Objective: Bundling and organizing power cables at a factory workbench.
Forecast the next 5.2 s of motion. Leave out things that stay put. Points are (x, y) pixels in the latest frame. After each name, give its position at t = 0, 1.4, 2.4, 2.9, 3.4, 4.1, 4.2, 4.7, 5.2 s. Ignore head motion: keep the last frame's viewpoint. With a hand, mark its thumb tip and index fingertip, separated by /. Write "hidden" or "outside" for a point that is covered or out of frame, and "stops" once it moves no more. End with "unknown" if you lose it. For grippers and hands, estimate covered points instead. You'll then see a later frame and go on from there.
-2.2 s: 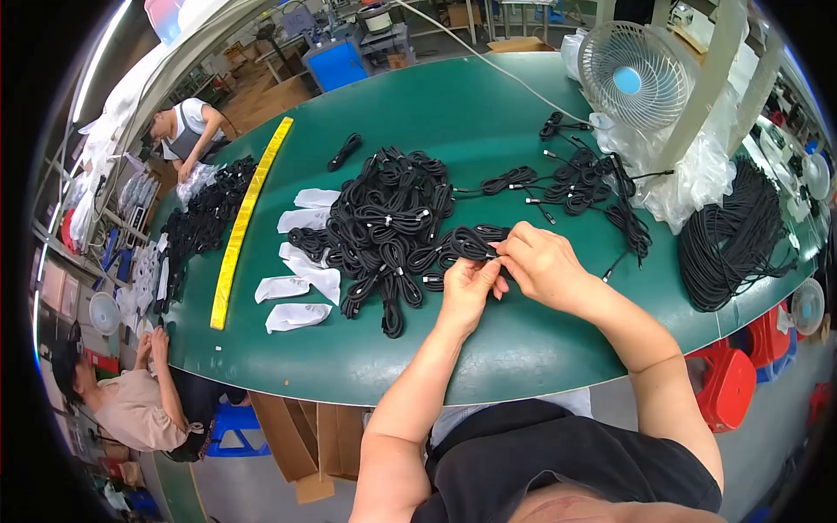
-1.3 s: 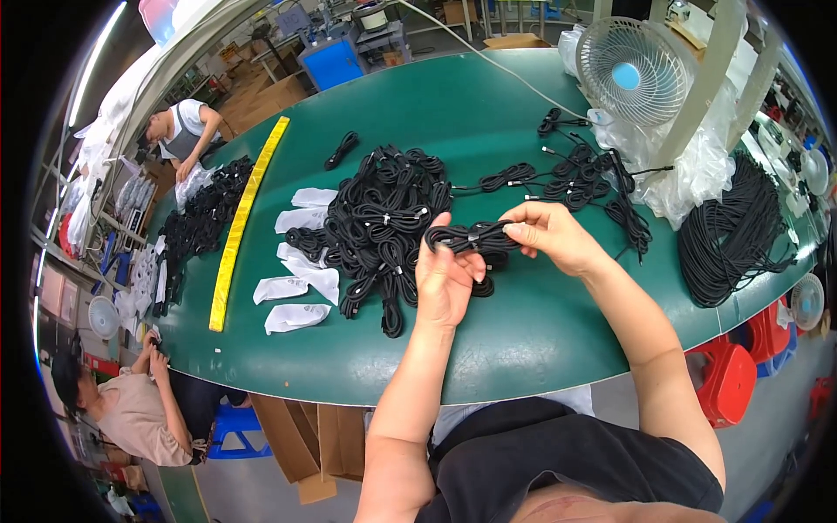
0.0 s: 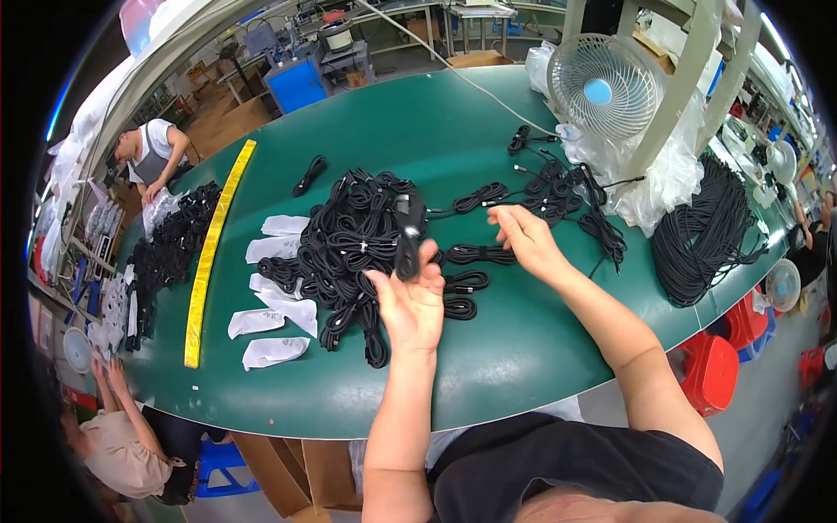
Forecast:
coiled black cable: (408, 238) (437, 235) stops
coiled black cable: (480, 197) (448, 253) (480, 290) (452, 272) (455, 273) (457, 271) (453, 271) (470, 275) (464, 282)
left hand: (370, 269)/(412, 247) (466, 276)/(465, 250) (491, 302)/(492, 276) (447, 273)/(454, 260) (460, 278)/(460, 263) (468, 281)/(470, 266) (457, 277)/(458, 263) (467, 281)/(465, 258) (430, 265)/(441, 270)
right hand: (500, 217)/(492, 214) (497, 300)/(500, 292) (502, 280)/(498, 242) (498, 291)/(496, 270) (495, 290)/(502, 285) (488, 290)/(491, 281) (491, 286)/(493, 276) (483, 269)/(475, 279) (483, 250)/(475, 272)

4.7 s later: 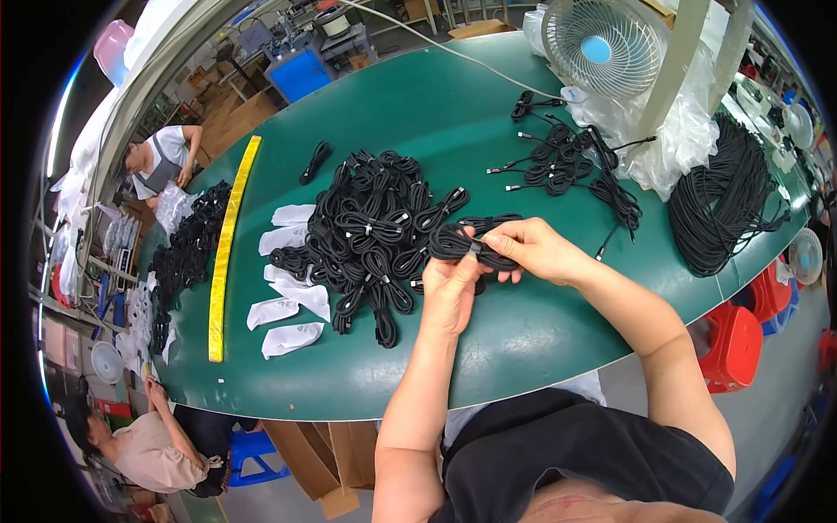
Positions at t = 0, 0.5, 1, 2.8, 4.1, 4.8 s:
coiled black cable: (473, 248) (469, 256) (394, 218) hidden hidden hidden
coiled black cable: hidden hidden hidden (483, 249) (478, 231) (496, 241)
left hand: (470, 255)/(468, 231) (433, 241)/(446, 245) (362, 240)/(367, 236) (470, 234)/(485, 214) (487, 233)/(491, 226) (480, 234)/(501, 241)
right hand: (487, 242)/(481, 252) (488, 222)/(481, 244) (491, 226)/(487, 223) (529, 224)/(510, 204) (508, 251)/(518, 248) (515, 222)/(520, 185)

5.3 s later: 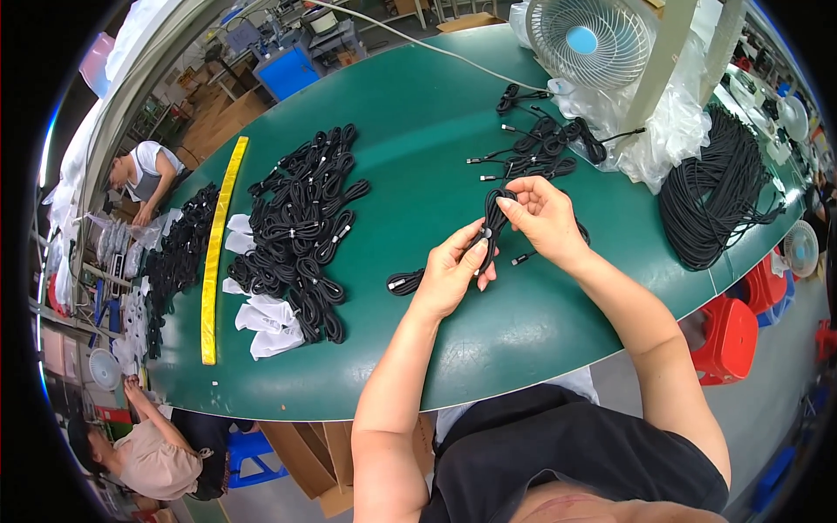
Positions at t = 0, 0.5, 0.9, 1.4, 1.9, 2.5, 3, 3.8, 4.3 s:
coiled black cable: (488, 231) (480, 225) (468, 211) (424, 224) (448, 232) (456, 231) (461, 233) (509, 241) (519, 271)
left hand: (487, 246)/(487, 221) (475, 244)/(473, 219) (435, 223)/(458, 215) (421, 218)/(431, 201) (460, 237)/(458, 217) (472, 237)/(471, 223) (466, 236)/(473, 224) (491, 249)/(504, 249) (516, 268)/(521, 270)
right hand: (501, 205)/(507, 194) (506, 198)/(505, 182) (496, 232)/(499, 209) (493, 254)/(493, 229) (489, 255)/(488, 244) (485, 246)/(490, 240) (488, 248)/(488, 239) (497, 195)/(497, 212) (497, 193)/(491, 223)

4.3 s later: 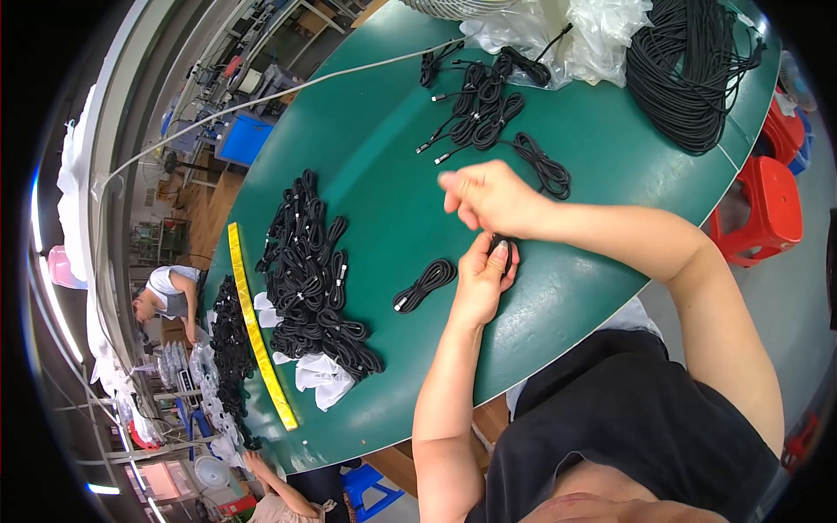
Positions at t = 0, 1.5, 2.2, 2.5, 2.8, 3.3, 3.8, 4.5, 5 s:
coiled black cable: (501, 248) (355, 241) stops
coiled black cable: (497, 120) (425, 234) (405, 235) (418, 234) (461, 239) (442, 260) (413, 234) (432, 229) (420, 233)
left hand: (502, 242)/(511, 239) (418, 244)/(414, 213) (400, 246)/(402, 228) (407, 241)/(414, 221) (432, 244)/(461, 233) (377, 249)/(410, 253) (408, 243)/(416, 227) (427, 234)/(431, 225) (416, 237)/(420, 230)
right hand: (442, 181)/(455, 210) (446, 218)/(444, 216) (451, 223)/(454, 219) (449, 221)/(447, 211) (454, 229)/(431, 195) (440, 225)/(446, 249) (454, 243)/(443, 225) (463, 231)/(465, 222) (457, 263)/(433, 212)

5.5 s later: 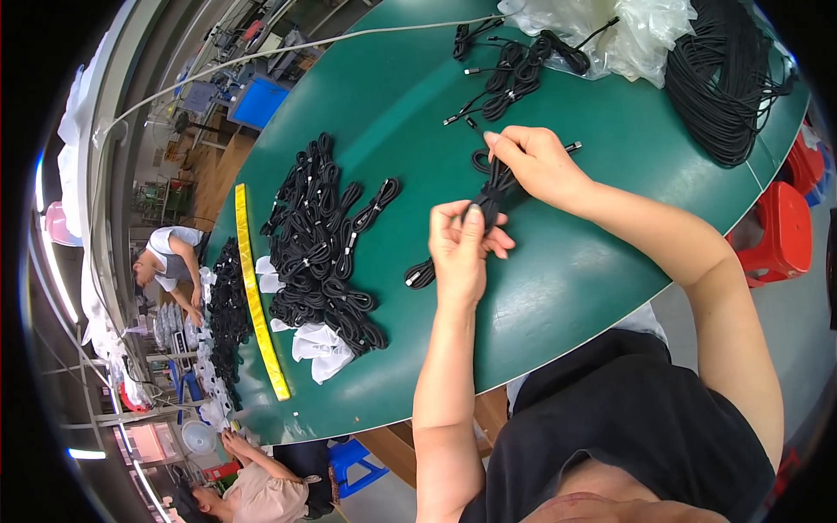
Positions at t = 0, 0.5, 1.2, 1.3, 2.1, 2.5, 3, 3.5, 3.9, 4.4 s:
coiled black cable: (484, 161) (484, 161) (449, 210) (439, 211) (422, 211) (439, 215) (456, 217) (458, 234) (454, 238) (447, 237)
left hand: (475, 209)/(474, 206) (473, 207)/(499, 221) (441, 211)/(451, 192) (439, 210)/(446, 191) (422, 214)/(436, 195) (427, 213)/(440, 202) (475, 223)/(465, 206) (460, 209)/(473, 206) (450, 214)/(464, 207) (433, 217)/(442, 210)
right hand: (486, 138)/(496, 162) (484, 137)/(499, 157) (481, 227)/(472, 202) (485, 217)/(480, 199) (478, 207)/(478, 206) (481, 216)/(474, 203) (502, 200)/(498, 190) (507, 201)/(500, 195) (484, 206)/(460, 180) (479, 230)/(458, 198)

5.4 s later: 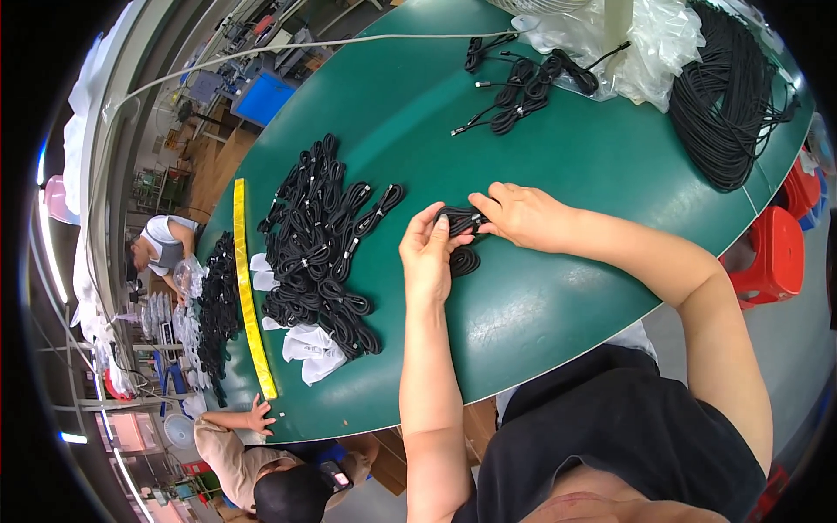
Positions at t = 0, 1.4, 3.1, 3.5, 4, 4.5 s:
coiled black cable: (522, 103) (457, 221) (453, 221) (472, 215) (455, 216) (462, 215)
left hand: (441, 215)/(444, 204) (442, 216)/(454, 198) (442, 217)/(451, 209) (442, 226)/(436, 200) (450, 219)/(445, 205) (472, 221)/(466, 207)
right hand: (492, 228)/(480, 197) (479, 231)/(456, 199) (487, 226)/(479, 201) (500, 229)/(485, 205) (494, 220)/(492, 210) (490, 225)/(489, 214)

